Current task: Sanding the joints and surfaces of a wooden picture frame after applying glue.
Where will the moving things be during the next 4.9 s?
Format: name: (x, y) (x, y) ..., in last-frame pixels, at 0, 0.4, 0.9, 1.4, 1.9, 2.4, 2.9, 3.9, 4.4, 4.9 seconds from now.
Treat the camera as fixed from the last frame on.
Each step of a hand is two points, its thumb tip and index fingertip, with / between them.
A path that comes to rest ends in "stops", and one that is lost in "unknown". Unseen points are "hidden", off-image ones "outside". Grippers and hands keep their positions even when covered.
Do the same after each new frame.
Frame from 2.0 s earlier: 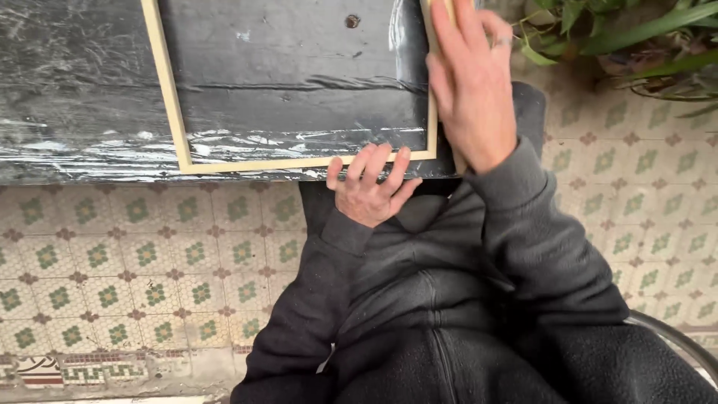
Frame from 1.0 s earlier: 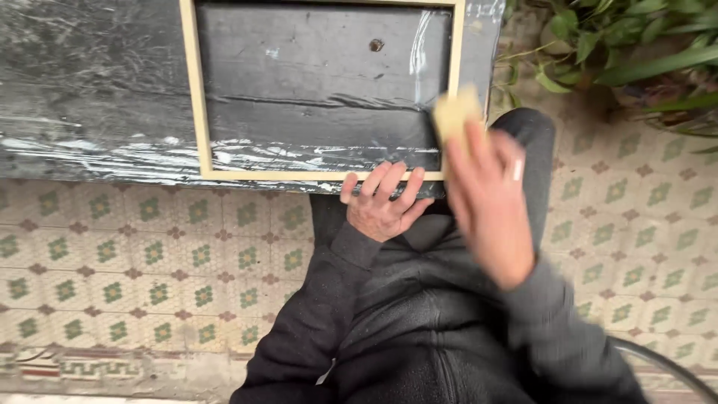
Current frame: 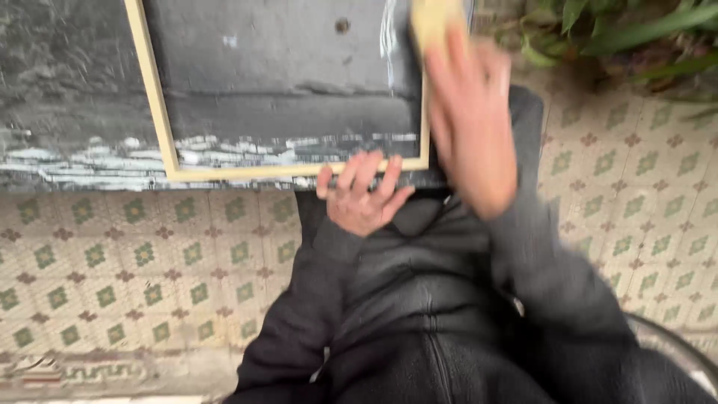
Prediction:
light wooden picture frame: (286, 76) (290, 71) (281, 93) (335, 57) (334, 57) (322, 58) (322, 45) (322, 58) (335, 60) (324, 52)
wooden sanding block: (451, 79) (492, 60) (565, 170) (551, 145) (460, 42) (427, 59) outside (422, 6) (435, 25) outside
left hand: (410, 185)/(397, 161) (412, 188)/(397, 156) (260, 28)/outside (257, 76)/(235, 62) (414, 186)/(402, 155) (418, 191)/(401, 158) (416, 188)/(400, 155) (419, 196)/(402, 164) stops
right hand: (435, 125)/(431, 76) (483, 47)/outside (555, 173)/(582, 130) (531, 148)/(561, 95) (433, 21)/outside (407, 70)/(402, 17) outside (400, 14)/outside (410, 28)/outside outside

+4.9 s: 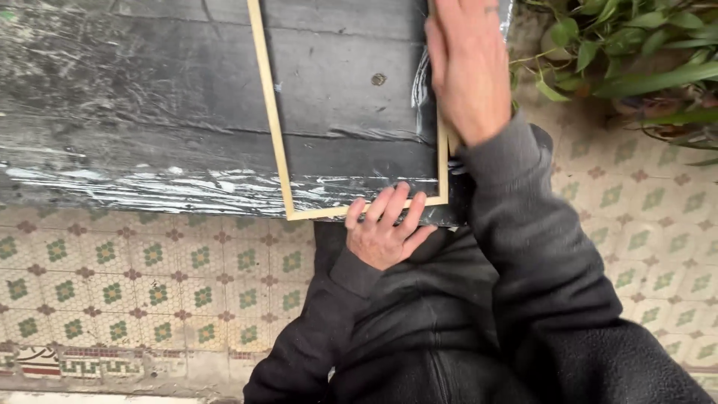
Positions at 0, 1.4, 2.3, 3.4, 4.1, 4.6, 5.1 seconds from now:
wooden sanding block: (452, 56) (458, 52) (461, 147) (445, 54) (446, 108) (445, 161) (448, 168)
left hand: (431, 227)/(420, 198) (431, 223)/(418, 193) (431, 225)/(420, 194) (427, 220)/(415, 189) (425, 217)/(413, 185) stops
right hand: (436, 51)/(438, 5) (432, 46)/(433, 17) (444, 156)/(443, 112) (427, 43)/(430, 10) (424, 119)/(427, 70) (428, 164)/(428, 118) (431, 180)/(427, 141)

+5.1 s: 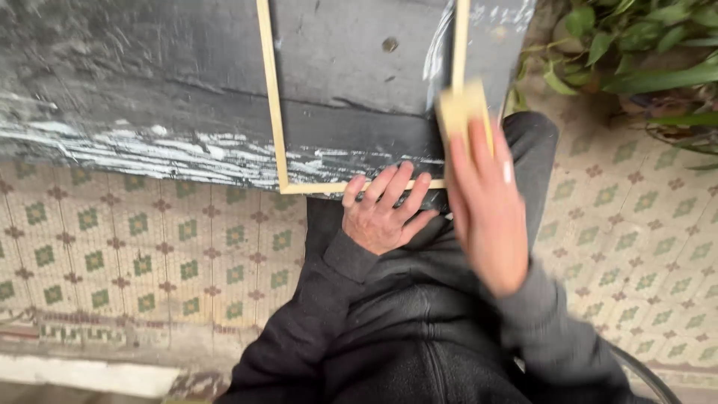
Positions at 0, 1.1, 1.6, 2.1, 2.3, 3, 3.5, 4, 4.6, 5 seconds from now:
light wooden picture frame: (363, 63) (370, 45) (354, 92) (350, 91) (352, 87) (344, 90) (349, 89) (343, 91) stops
wooden sanding block: (473, 157) (594, 203) (611, 194) (523, 114) (501, 197) (514, 128) (497, 213) (497, 174) (506, 147) (502, 149)
left hand: (433, 207)/(424, 173) outside (221, 73)/(214, 66) (447, 203)/(445, 168) (452, 200)/(445, 164) (451, 205)/(441, 172) stops
right hand: (452, 169)/(454, 125) (586, 203)/(619, 170) (595, 197)/(636, 157) (506, 112)/(517, 56) (481, 194)/(488, 153) (485, 153)/(494, 110) (476, 206)/(485, 169) (475, 176)/(477, 138) (483, 184)/(487, 142) (481, 180)/(487, 142)

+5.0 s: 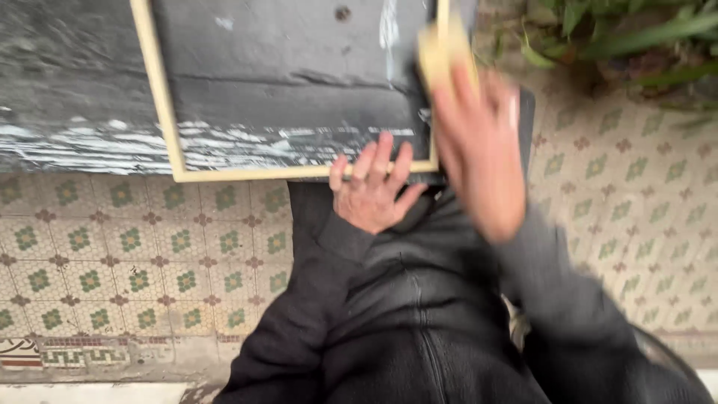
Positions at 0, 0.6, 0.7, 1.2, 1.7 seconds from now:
wooden sanding block: (460, 103) (461, 113) (462, 72) (457, 121) (452, 180)
right hand: (446, 140)/(442, 96) (440, 126)/(436, 80) (439, 97)/(440, 43) (442, 155)/(438, 113) (439, 190)/(435, 151)

